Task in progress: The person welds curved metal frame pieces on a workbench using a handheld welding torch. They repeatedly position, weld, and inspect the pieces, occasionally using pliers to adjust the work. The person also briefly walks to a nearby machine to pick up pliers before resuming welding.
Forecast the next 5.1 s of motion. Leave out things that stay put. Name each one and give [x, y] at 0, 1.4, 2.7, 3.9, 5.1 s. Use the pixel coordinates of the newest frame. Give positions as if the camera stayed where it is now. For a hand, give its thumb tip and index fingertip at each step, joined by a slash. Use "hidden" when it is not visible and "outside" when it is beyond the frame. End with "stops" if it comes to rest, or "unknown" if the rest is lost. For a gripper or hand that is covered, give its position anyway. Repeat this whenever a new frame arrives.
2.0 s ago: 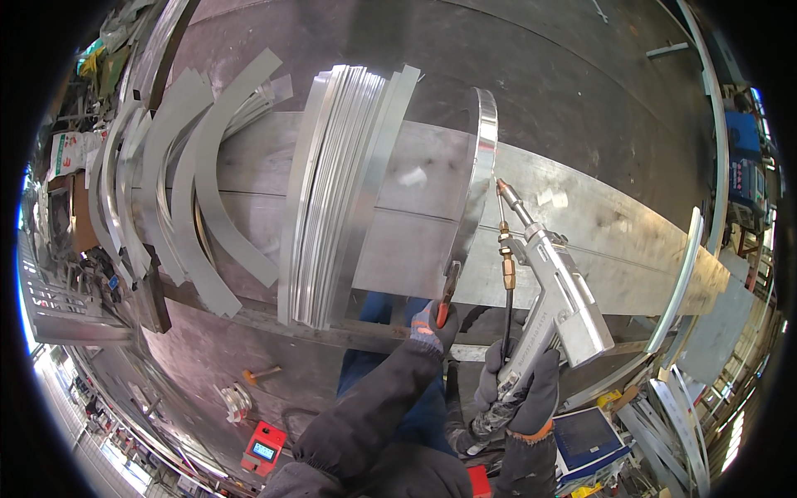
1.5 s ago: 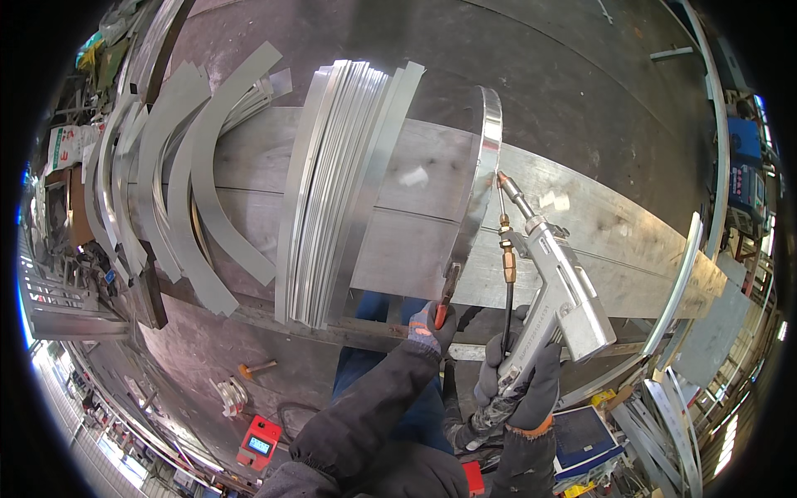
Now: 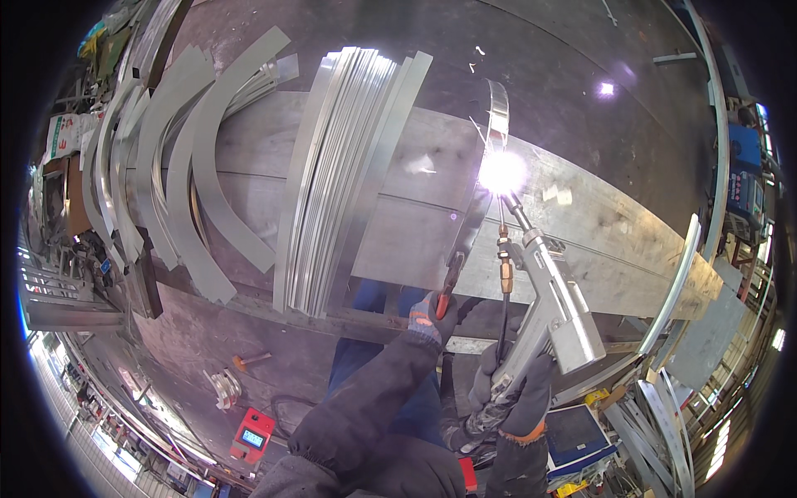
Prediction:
handheld welding torch: [549, 293] [533, 318] [518, 336] [511, 351] [511, 370]
right hand: [552, 355]/[494, 361] [529, 384]/[480, 381] [518, 398]/[468, 398] [502, 407]/[475, 382] [509, 419]/[476, 402]

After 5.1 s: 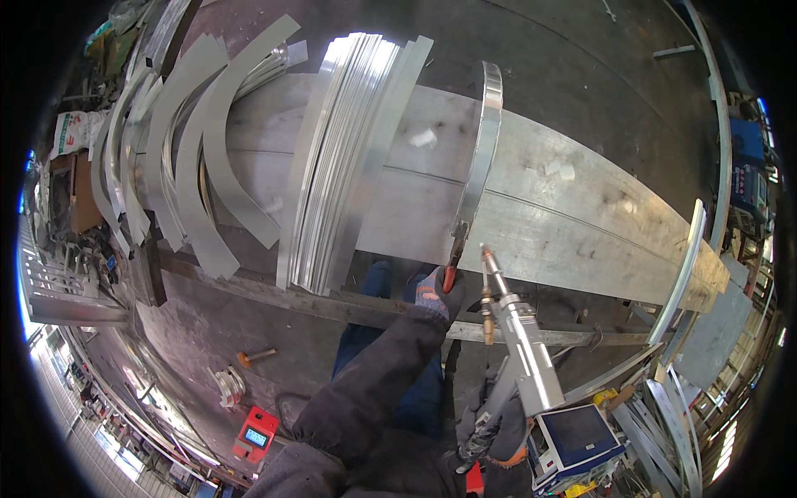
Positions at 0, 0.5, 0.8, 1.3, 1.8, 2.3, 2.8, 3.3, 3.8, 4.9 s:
handheld welding torch: [521, 346] [596, 194] [582, 201] [590, 212] stops
curved metal frame piece: [483, 149] [467, 160] [466, 154] [591, 174] [594, 260] [499, 409] hidden [599, 470] outside outside
red-handled pliers: [455, 258] [426, 293] [419, 312] [477, 309] [496, 445] [508, 471] [530, 381] [486, 391] outside outside
left hand: [462, 279]/[454, 280] [435, 315]/[428, 307] [431, 335]/[420, 328] [480, 339]/[464, 292] [491, 292]/[504, 264] [494, 320]/[557, 230] outside/[611, 490] outside/[537, 474] outside outside
right hand: [521, 399]/[485, 384] [574, 222]/[554, 219] [554, 223]/[556, 228] [440, 324]/[443, 306] [479, 442]/[481, 435] [498, 483]/[510, 467] [522, 390]/[527, 373] [484, 406]/[485, 385] outside outside

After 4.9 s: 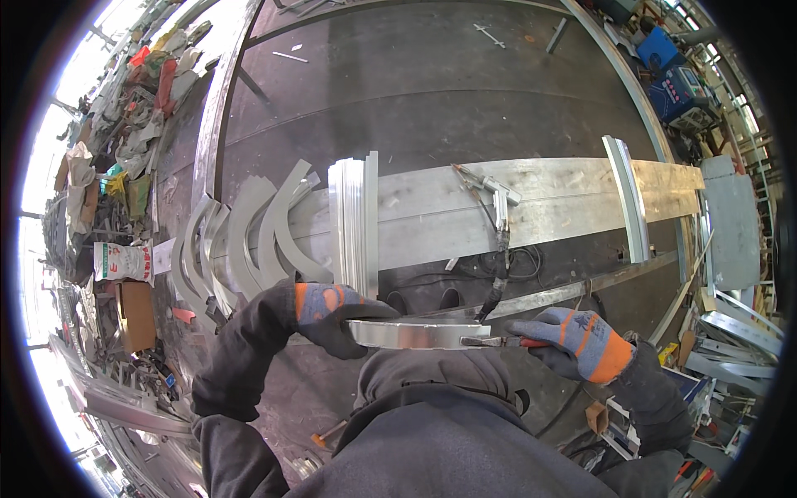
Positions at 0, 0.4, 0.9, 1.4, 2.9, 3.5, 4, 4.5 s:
curved metal frame piece: [418, 335] [422, 339] [424, 337] [424, 333] [437, 196] stops
red-handled pliers: [504, 341] [508, 349] [510, 347] [513, 343] [446, 267] [437, 271] stops
left hand: [357, 351]/[396, 317] [359, 350]/[403, 317] [361, 349]/[403, 315] [361, 344]/[402, 313] [441, 290]/[431, 276] [436, 278]/[437, 280] stops
right hand: [543, 356]/[514, 325] [537, 363]/[514, 333] [544, 362]/[518, 331] [547, 357]/[521, 326] [443, 279]/[444, 273] [462, 294]/[468, 272] [506, 233]/[520, 234] [510, 235]/[520, 237]

